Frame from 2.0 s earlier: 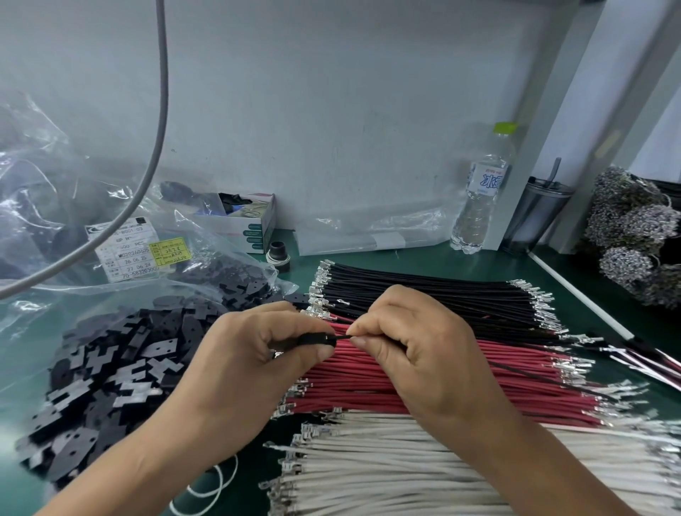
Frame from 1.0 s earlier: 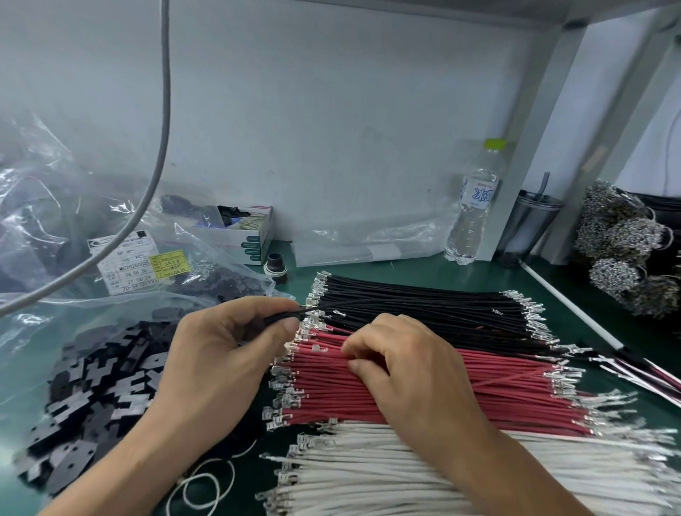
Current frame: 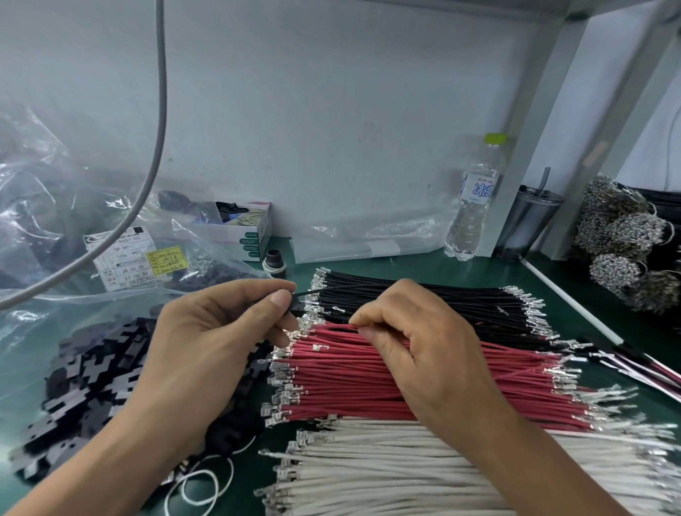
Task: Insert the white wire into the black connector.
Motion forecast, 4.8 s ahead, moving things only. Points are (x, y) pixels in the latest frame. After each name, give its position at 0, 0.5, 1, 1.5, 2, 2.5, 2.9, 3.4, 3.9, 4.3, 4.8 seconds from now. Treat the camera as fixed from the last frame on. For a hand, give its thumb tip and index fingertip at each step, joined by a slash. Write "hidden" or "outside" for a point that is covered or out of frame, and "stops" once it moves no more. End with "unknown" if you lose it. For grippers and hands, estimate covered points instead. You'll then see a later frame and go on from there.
black connector: (289, 301) (297, 317) (307, 331) (304, 327) (299, 328) (296, 336) (291, 338) (314, 323) (312, 333) (319, 332) (310, 331)
black wire: (372, 295) (362, 309) (354, 319) hidden hidden hidden hidden hidden (346, 332) (357, 347) (442, 356)
red wire: (468, 343) (442, 327) (454, 339) (428, 336) (423, 340) (422, 346) (431, 342) (436, 345) (436, 349) (439, 344) (442, 352)
left hand: (282, 299)/(293, 287) (290, 314)/(305, 307) (314, 331)/(318, 324) (310, 328)/(324, 323) (303, 318)/(322, 322) (299, 322)/(322, 332) (298, 328)/(320, 330) (320, 334)/(327, 304) (325, 348)/(329, 345) (327, 346)/(331, 347) (318, 346)/(322, 332)
right hand: (362, 326)/(353, 322) (385, 319)/(369, 320) (372, 328)/(366, 328) (364, 323)/(362, 324) (360, 327)/(355, 326) (361, 328)/(352, 325) (357, 322)/(350, 321) (348, 331)/(344, 332) (352, 338)/(355, 346) (366, 334)/(370, 331) (360, 428)/(358, 420)

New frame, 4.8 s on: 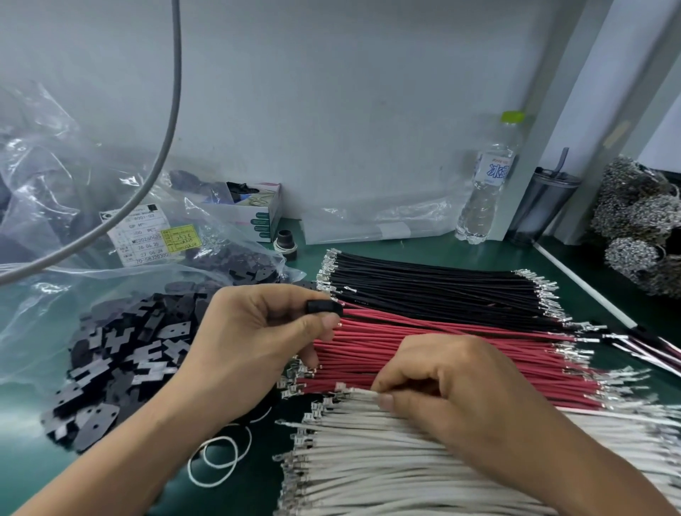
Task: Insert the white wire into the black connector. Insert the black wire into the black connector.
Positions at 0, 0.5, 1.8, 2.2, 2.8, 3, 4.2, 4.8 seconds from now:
black connector: (323, 307) (332, 313) (345, 318) (408, 44) (643, 338) (654, 336) hidden hidden
black wire: (458, 332) (376, 325) (385, 330) (559, 181) outside outside hidden hidden
red wire: (458, 328) (477, 332) hidden (553, 166) outside outside hidden hidden
white wire: (468, 403) (466, 361) (485, 349) (563, 174) outside outside hidden hidden
black connector: hidden hidden hidden hidden hidden hidden (289, 299) (336, 322)
black wire: hidden hidden hidden hidden hidden hidden (474, 294) (496, 342)
left hand: (333, 321)/(337, 308) (339, 330)/(348, 311) (352, 336)/(361, 325) (288, 268)/(290, 240) (271, 345)/(266, 343) (255, 332)/(258, 325) (306, 306)/(325, 281) (342, 339)/(351, 306)
right hand: (374, 400)/(372, 392) (404, 327)/(385, 321) (399, 311)/(399, 322) (561, 203)/(544, 203) outside outside (422, 277)/(415, 274) (411, 318)/(399, 315)

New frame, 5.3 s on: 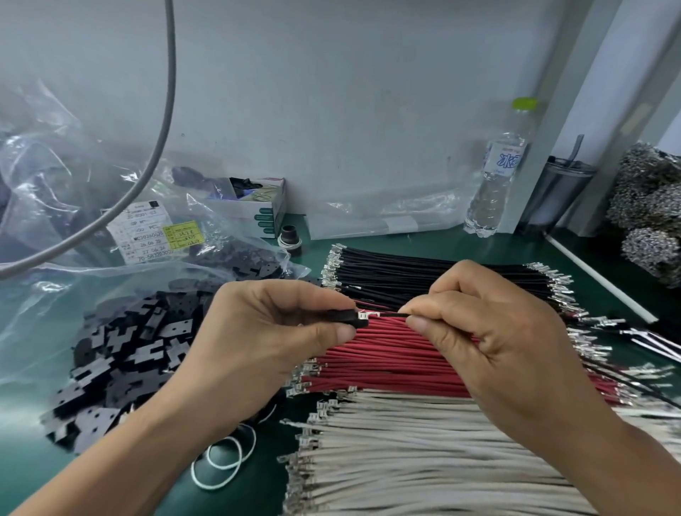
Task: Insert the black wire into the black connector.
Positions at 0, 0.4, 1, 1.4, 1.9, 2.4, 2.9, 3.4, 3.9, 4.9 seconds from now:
black connector: (340, 318) (351, 334) (349, 325) (317, 295) (320, 290) (336, 290) (338, 296) (340, 307) (340, 318) (345, 330)
black wire: (500, 335) (517, 347) (522, 341) (496, 328) (432, 295) (396, 279) (478, 288) (428, 294) (439, 311) (463, 346)
red wire: hidden hidden hidden (475, 334) (498, 329) (512, 299) (512, 337) (521, 340) (513, 345) (526, 376)
left hand: (350, 340)/(350, 306) (356, 346)/(360, 316) (358, 334)/(360, 304) (322, 303)/(319, 286) (314, 294)/(316, 274) (329, 300)/(336, 282) (336, 294)/(345, 292) (342, 289)/(351, 302) (342, 310)/(348, 318) (361, 345)/(367, 333)
right hand: (414, 316)/(400, 313) (397, 324)/(387, 333) (386, 314)/(385, 320) (365, 353)/(358, 339) (410, 316)/(391, 313) (445, 279)/(427, 267) (416, 304)/(404, 317) (421, 311)/(410, 318) (410, 321)/(408, 337) (400, 327)/(396, 337)

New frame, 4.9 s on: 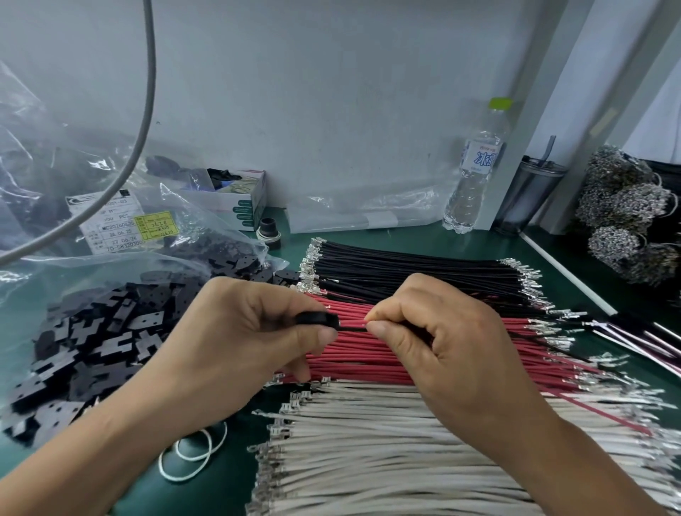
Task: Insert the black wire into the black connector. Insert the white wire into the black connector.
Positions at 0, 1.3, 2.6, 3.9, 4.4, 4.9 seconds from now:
black connector: (317, 320) (308, 312) (310, 312) (294, 283) (524, 138) (603, 314)
black wire: (431, 335) (464, 328) hidden (417, 306) (655, 207) outside
red wire: (490, 364) (485, 365) (494, 365) (439, 322) (656, 202) outside
white wire: hidden (452, 421) (484, 364) (484, 336) (663, 199) outside
left hand: (332, 336)/(339, 324) (321, 325)/(325, 303) (329, 330)/(334, 310) (307, 300)/(315, 289) (234, 326)/(208, 321) (214, 358)/(194, 345)
right hand: (372, 318)/(368, 328) (303, 426)/(318, 395) (365, 313)/(362, 322) (378, 291)/(374, 290) (677, 233)/(650, 219) outside

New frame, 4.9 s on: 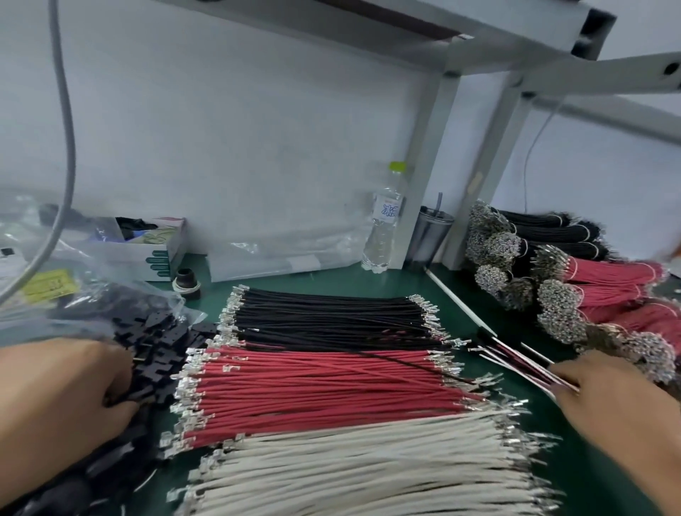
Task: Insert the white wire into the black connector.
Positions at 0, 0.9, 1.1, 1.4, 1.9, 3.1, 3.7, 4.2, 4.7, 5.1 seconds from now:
black connector: hidden (141, 339) (140, 333) (194, 340) (219, 364) (223, 371) (216, 354) (197, 346) (190, 339) (210, 340)
black wire: hidden (365, 314) (394, 262) (354, 321) (356, 361) (355, 374) (351, 355) (355, 356) (350, 347) (353, 348)
left hand: (116, 429)/(90, 417) (147, 355)/(165, 329) (167, 349)/(172, 332) (201, 355)/(202, 319) (224, 383)/(231, 347) (234, 392)/(239, 356) (231, 368)/(230, 340) (214, 351)/(209, 326) (207, 345)/(202, 328) (199, 350)/(208, 329)
right hand: (564, 393)/(556, 382) (285, 302)/(279, 307) (320, 228)/(307, 234) (299, 314)/(292, 313) (300, 346)/(283, 338) (271, 367)/(263, 370) (289, 338)/(292, 337) (254, 388)/(251, 388) (270, 375)/(263, 377) (270, 363)/(261, 358)

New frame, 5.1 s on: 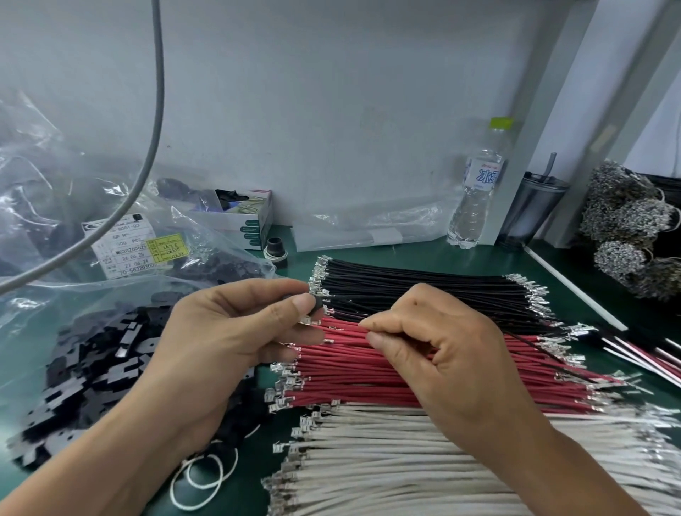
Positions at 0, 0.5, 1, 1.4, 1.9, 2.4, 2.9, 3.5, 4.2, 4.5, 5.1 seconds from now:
black connector: (313, 304) (316, 309) (318, 311) (318, 316) (329, 327) (329, 328) (324, 327) (319, 326) (316, 322) stops
black wire: (468, 325) (441, 312) (441, 312) (445, 315) (458, 325) (471, 334) (483, 343) (482, 339) hidden hidden hidden
red wire: (468, 348) (473, 337) (473, 336) (476, 338) (476, 345) (480, 353) (483, 354) (482, 353) hidden hidden hidden
white wire: hidden hidden hidden hidden hidden hidden hidden (489, 445) (499, 365) (498, 369) (496, 362)
left hand: (305, 312)/(308, 294) (320, 304)/(321, 302) (321, 308)/(326, 308) (320, 307)/(330, 308) (323, 319)/(337, 326) (339, 348)/(348, 326) (336, 345)/(340, 331) (330, 340)/(334, 324) (327, 339)/(330, 315) (324, 332)/(325, 311) (327, 336)/(328, 316)
right hand: (372, 333)/(361, 327) (388, 318)/(368, 307) (383, 316)/(364, 308) (384, 316)/(365, 307) (373, 321)/(358, 310) (372, 328)/(373, 339) (336, 437)/(333, 412) (343, 444)/(336, 415) (386, 332)/(392, 349) (384, 328)/(386, 338) (378, 344)/(384, 345)

